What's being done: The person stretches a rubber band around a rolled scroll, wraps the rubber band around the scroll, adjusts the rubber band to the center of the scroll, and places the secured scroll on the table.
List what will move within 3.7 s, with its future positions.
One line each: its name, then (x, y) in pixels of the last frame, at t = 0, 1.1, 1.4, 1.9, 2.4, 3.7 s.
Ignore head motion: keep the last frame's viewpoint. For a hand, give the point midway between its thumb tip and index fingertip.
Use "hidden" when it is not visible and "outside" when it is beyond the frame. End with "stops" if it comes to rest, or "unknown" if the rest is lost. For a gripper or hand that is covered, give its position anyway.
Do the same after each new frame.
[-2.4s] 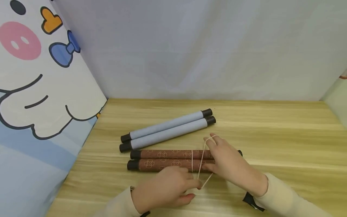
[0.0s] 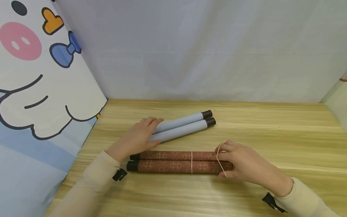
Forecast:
light blue rolled scroll: (168, 131) (161, 128) (167, 138) (174, 151) (169, 151) (168, 152)
white rubber band: (220, 159) (226, 147) (231, 138) (232, 146) (225, 154) (224, 155)
left hand: (161, 130) (155, 128) (160, 137) (164, 147) (159, 147) (159, 147)
right hand: (211, 164) (213, 148) (214, 138) (214, 135) (226, 131) (229, 132)

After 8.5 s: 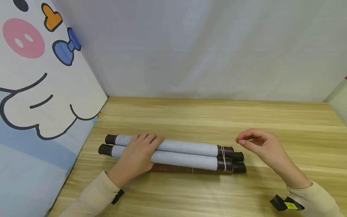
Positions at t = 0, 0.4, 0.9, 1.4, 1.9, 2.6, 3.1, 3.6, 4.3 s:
light blue rolled scroll: (166, 153) (166, 152) (167, 153) (171, 155) (175, 161) (176, 160) (168, 153) (169, 150) (171, 139)
white rubber band: (224, 158) (223, 157) (224, 158) (231, 158) (228, 164) (226, 171) (221, 155) (220, 149) (216, 134)
left hand: (157, 146) (158, 146) (157, 146) (160, 149) (163, 151) (165, 152) (159, 147) (159, 146) (161, 137)
right hand: (232, 138) (231, 139) (225, 150) (222, 141) (214, 142) (226, 139) (226, 142) (215, 148) (211, 149)

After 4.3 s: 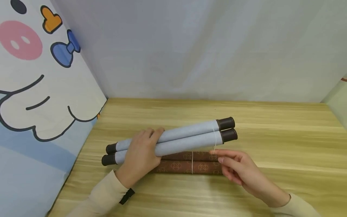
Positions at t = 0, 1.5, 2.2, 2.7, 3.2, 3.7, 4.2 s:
light blue rolled scroll: (170, 142) (165, 154) (168, 153) (169, 151) (177, 157) (180, 153) (179, 153)
white rubber band: (215, 137) (211, 155) (213, 153) (213, 150) (219, 159) (222, 153) (215, 152)
left hand: (159, 140) (158, 150) (161, 149) (162, 148) (168, 150) (158, 148) (159, 150)
right hand: (210, 152) (219, 147) (218, 145) (218, 144) (199, 154) (210, 149) (209, 152)

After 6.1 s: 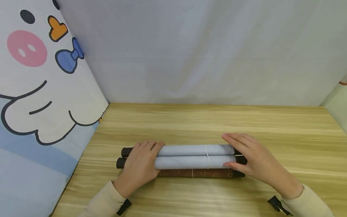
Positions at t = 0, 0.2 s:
right hand: (217, 148) (210, 157)

